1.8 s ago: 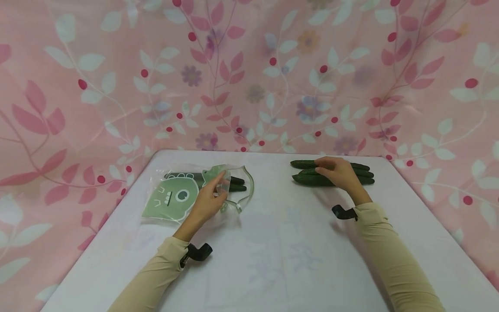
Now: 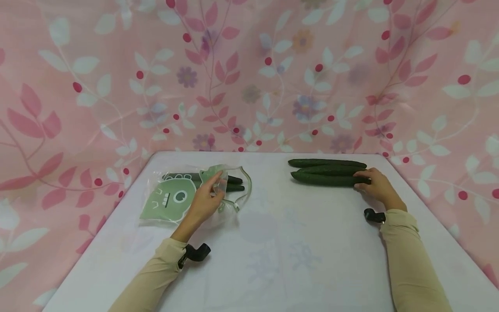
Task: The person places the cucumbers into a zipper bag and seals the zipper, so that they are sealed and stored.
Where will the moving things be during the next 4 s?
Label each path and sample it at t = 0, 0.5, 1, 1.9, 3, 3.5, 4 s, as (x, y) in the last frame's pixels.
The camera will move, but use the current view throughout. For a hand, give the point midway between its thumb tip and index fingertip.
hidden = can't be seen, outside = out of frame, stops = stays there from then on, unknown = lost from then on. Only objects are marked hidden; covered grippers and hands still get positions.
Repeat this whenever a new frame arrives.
green cucumber: (331, 180) (330, 182) (324, 182) (296, 180) (253, 185) (242, 188) (237, 189)
right hand: (355, 181) (356, 182) (350, 182) (324, 179) (279, 180) (263, 183) (254, 185)

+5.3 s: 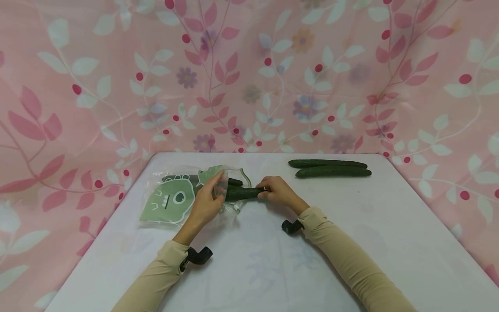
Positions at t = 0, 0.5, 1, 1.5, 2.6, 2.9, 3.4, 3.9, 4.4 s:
right hand: (255, 193) (246, 192) (235, 191) (229, 192) (242, 198) (243, 200) (239, 213) (245, 211) (285, 184)

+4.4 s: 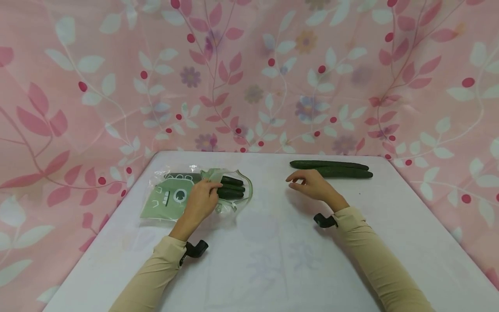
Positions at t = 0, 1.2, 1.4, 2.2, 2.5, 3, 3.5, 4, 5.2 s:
green cucumber: (336, 172) (336, 172) (334, 173) (334, 180) (334, 178) (327, 170) (308, 172) (293, 176) (251, 190)
right hand: (287, 184) (338, 169) (348, 169) (359, 180) (360, 180) (352, 175) (335, 176) (321, 180) (278, 190)

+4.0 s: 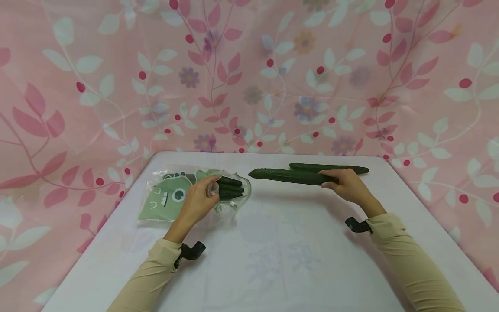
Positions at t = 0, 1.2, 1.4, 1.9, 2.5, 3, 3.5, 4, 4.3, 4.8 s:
green cucumber: (292, 177) (250, 191) (245, 193) (242, 191) (237, 193) (232, 192) (233, 197) stops
right hand: (319, 180) (276, 191) (270, 192) (269, 189) (254, 194) (234, 194) (236, 198) (250, 203) (246, 202) (235, 197)

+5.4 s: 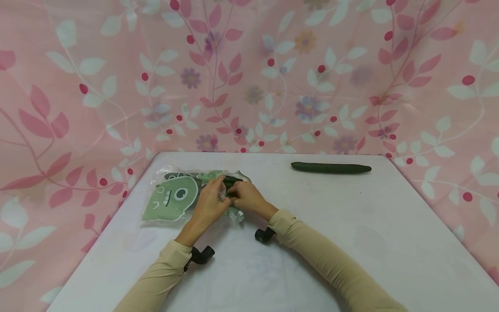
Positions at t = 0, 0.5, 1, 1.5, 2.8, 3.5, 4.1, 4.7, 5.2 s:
green cucumber: (331, 168) (331, 168) (331, 168) (331, 168) (330, 168) (327, 168) (315, 168) (305, 170) (290, 177)
right hand: (228, 198) (233, 198) (268, 184) (309, 172) (349, 169) (348, 170) (339, 171) (330, 174) (316, 179)

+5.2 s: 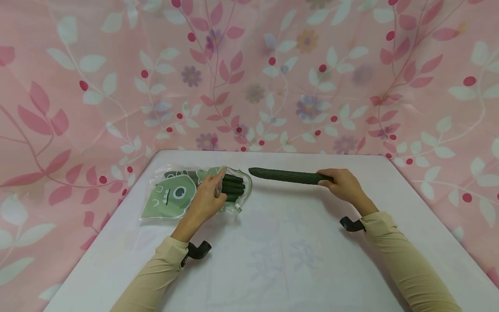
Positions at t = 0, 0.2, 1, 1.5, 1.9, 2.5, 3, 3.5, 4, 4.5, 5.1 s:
green cucumber: (290, 177) (285, 180) (257, 186) (244, 184) (237, 182) (241, 184) (243, 184) (239, 180) (236, 180) (233, 180) (231, 178)
right hand: (317, 179) (312, 182) (284, 187) (267, 186) (254, 185) (263, 190) (269, 187) (260, 182) (250, 180) (243, 178) (236, 178)

